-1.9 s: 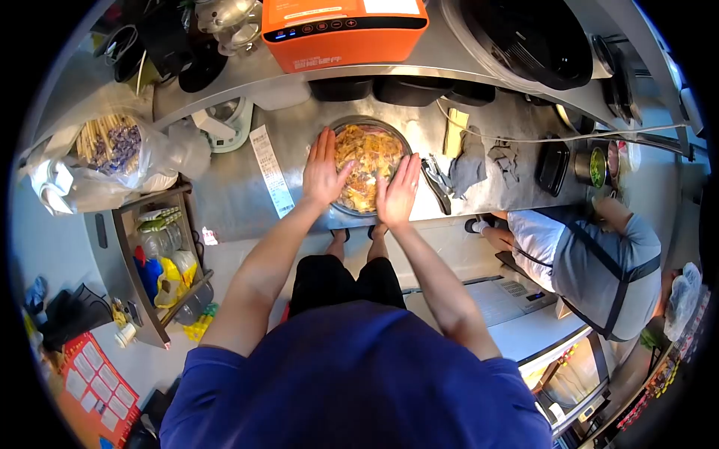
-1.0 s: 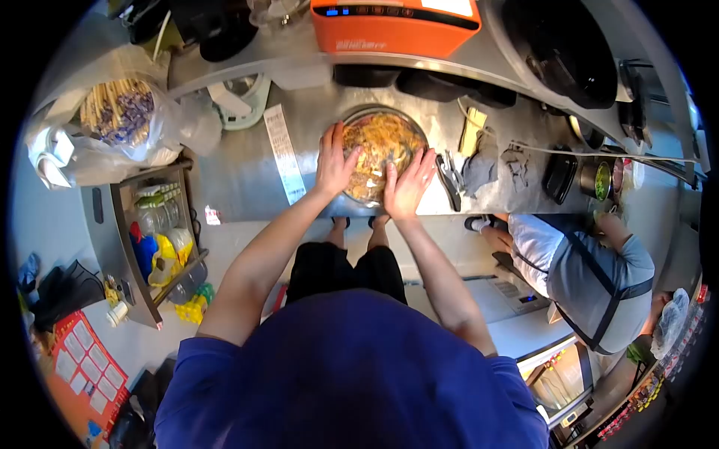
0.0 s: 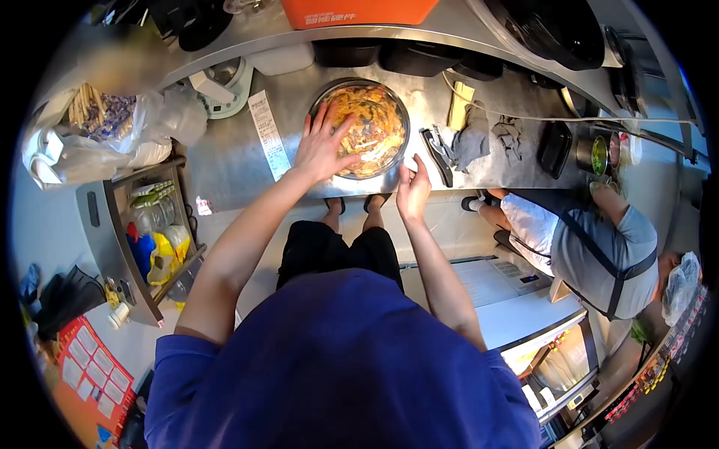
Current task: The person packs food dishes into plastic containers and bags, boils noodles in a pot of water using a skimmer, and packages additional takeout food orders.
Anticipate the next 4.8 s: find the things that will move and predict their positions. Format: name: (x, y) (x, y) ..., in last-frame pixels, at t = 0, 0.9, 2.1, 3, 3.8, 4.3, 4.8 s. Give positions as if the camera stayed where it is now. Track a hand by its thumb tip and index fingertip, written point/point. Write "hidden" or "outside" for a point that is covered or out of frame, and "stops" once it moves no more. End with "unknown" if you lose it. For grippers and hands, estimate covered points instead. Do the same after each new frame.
white plastic bag with yellow logo: hidden hidden hidden hidden (124, 294) (147, 258) (250, 248)
left hand: (358, 163)/(356, 114) (368, 186)/(379, 131) (369, 182)/(362, 122) (73, 190)/(72, 184) (153, 334)/(150, 333) (172, 298)/(166, 278) (212, 251)/(200, 233)
right hand: (394, 165)/(411, 153) (390, 167)/(394, 164) (361, 103)/(362, 78) (374, 214)/(377, 201) (104, 265)/(110, 257) (170, 295)/(168, 287) (285, 201)/(290, 193)

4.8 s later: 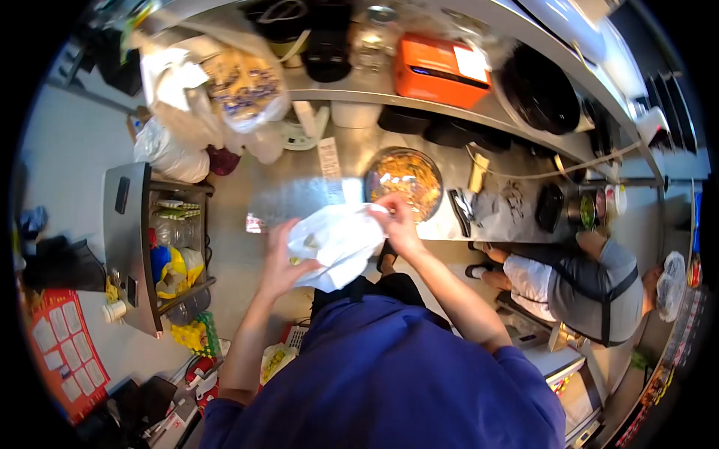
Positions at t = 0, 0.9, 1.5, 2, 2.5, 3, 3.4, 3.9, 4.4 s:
round black food container with clear lid: (404, 184) (437, 198) (493, 202) (404, 204) (379, 213) (406, 219) (408, 213) (404, 190) (404, 177)
white plastic bag with yellow logo: (335, 244) (350, 244) (401, 208) (355, 227) (406, 251) (429, 180) (401, 220) (409, 209) (400, 180)
left hand: (301, 238)/(291, 222) (330, 255)/(329, 254) (412, 215)/(412, 209) (372, 215)/(372, 206) (352, 225)/(370, 212) (369, 227)/(366, 217) (378, 216)/(374, 212) (366, 185)/(362, 190) (432, 183)/(429, 157)
right hand: (371, 212)/(375, 207) (465, 207)/(461, 197) (522, 211)/(525, 204) (445, 219)/(433, 198) (408, 231)/(400, 214) (449, 177)/(446, 174) (438, 204)/(448, 204) (439, 169)/(443, 182) (436, 161)/(426, 164)

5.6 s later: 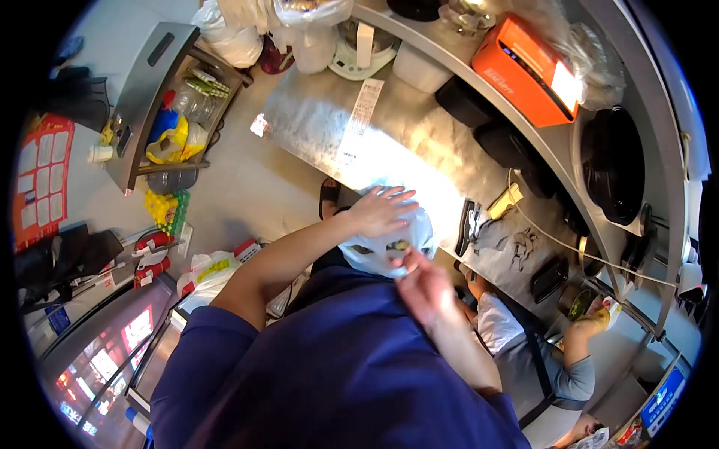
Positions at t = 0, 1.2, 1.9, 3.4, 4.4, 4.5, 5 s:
round black food container with clear lid: (391, 238) (421, 173) stops
white plastic bag with yellow logo: (388, 236) (422, 184) (422, 184) (422, 184) (431, 183) (438, 184) (423, 176)
long white paper receipt: (358, 121) (568, 110) (563, 114) (581, 164) (399, 220) (407, 223) (398, 202)
black and silver stapler: (467, 227) (467, 227) (467, 227) (467, 227) (467, 227) (469, 220) (491, 229)
left hand: (405, 223)/(417, 201) (553, 120)/(554, 148) (543, 114)/(553, 151) (519, 118)/(529, 159) (409, 208)/(408, 202) (414, 210)/(415, 205) (397, 196)/(402, 188)
right hand: (416, 249)/(409, 250) (576, 90)/(584, 106) (577, 87)/(572, 94) (620, 160)/(610, 157) (422, 229)/(428, 226) (467, 242)/(478, 240) (484, 245)/(491, 238)

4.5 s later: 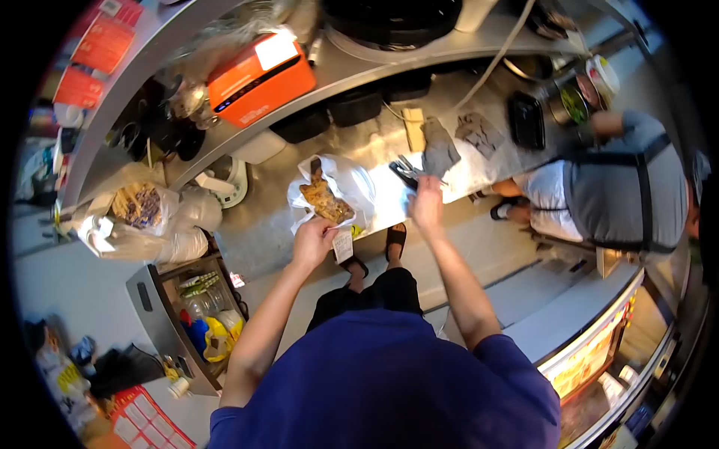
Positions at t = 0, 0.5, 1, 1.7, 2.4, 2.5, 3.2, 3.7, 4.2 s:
white plastic bag with yellow logo: (331, 198) (322, 204) (310, 204) (317, 202) (318, 209) (318, 207) (330, 197) (323, 198) (325, 194)
long white paper receipt: (343, 244) (337, 232) (337, 219) (283, 231) stops
black and silver stapler: (407, 175) (410, 167) (327, 194) (362, 208) (405, 171) stops
left hand: (337, 231)/(335, 227) (321, 236)/(318, 227) (321, 237)/(312, 224) (283, 227)/(272, 215) (284, 222)/(285, 201) (292, 216)/(293, 196) (287, 212)/(290, 209) (299, 199)/(306, 182) (266, 201)/(271, 193)
right hand: (413, 194)/(418, 183) (406, 189)/(409, 176) (320, 212)/(311, 201) (378, 218)/(369, 204) (325, 199)/(319, 201) (320, 198)/(310, 198) (364, 176)/(362, 175) (334, 186)/(323, 170) (350, 162)/(360, 169)

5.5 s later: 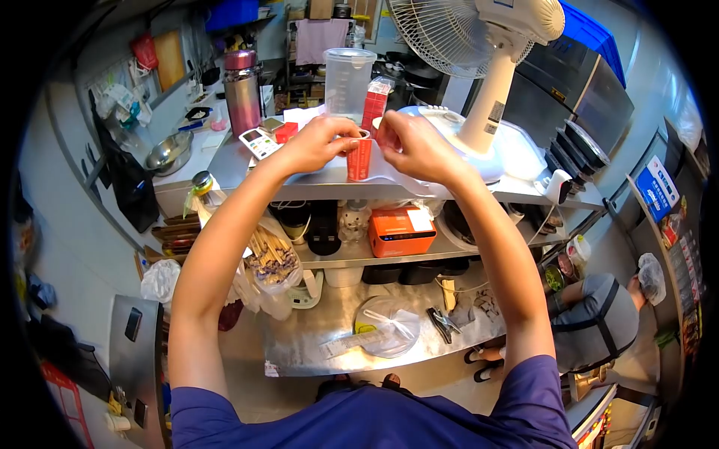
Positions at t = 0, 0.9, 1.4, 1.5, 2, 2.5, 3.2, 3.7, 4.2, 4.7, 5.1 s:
white plastic bag with yellow logo: (386, 327) (386, 327) (386, 327) (386, 327) (397, 327) (391, 325) (396, 322) (380, 330) (460, 369) hidden hidden
long white paper receipt: (343, 345) (343, 345) (343, 345) (343, 345) (343, 345) (343, 345) (343, 345) (348, 340) (436, 376) hidden hidden
red sealing sticker: hidden hidden (408, 317) (405, 317) (407, 294) (402, 318) (401, 312) (386, 321) (482, 363) hidden hidden
left hand: (359, 148)/(356, 142) (352, 146)/(355, 139) (367, 253)/(368, 234) (379, 300)/(381, 286) (407, 314)/(404, 306) (399, 294)/(399, 294) (403, 310)/(406, 306) (360, 309)/(357, 310) (471, 331)/(472, 335) (610, 398)/(608, 397) (523, 401)/(517, 403)
right hand: (385, 147)/(387, 133) (374, 159)/(376, 157) (418, 324)/(417, 324) (415, 324)/(414, 323) (417, 301)/(415, 300) (398, 317)/(405, 318) (397, 317)/(401, 313) (416, 326)/(420, 323) (510, 399)/(509, 396) unknown

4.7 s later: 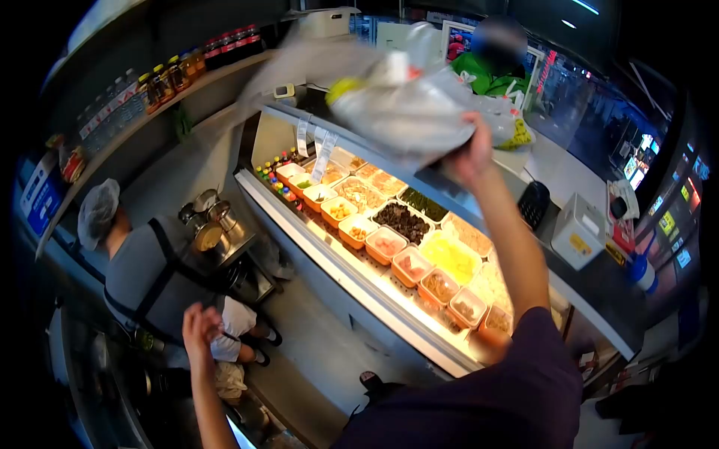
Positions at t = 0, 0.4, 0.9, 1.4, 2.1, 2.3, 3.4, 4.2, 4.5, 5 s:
white plastic bag with yellow logo: (402, 112) (480, 82) (486, 92) (482, 93) (474, 78) hidden hidden hidden hidden hidden
left hand: (197, 312)/(200, 304) (261, 386)/(267, 391) (265, 374)/(273, 378) (275, 414)/(284, 415) (277, 408)/(280, 408) (277, 386)/(285, 397) outside unknown
right hand: (466, 111)/(438, 106) (484, 83)/(481, 83) (483, 91)/(489, 103) (481, 91)/(480, 96) (477, 76)/(472, 88) (428, 36)/(424, 28) outside unknown

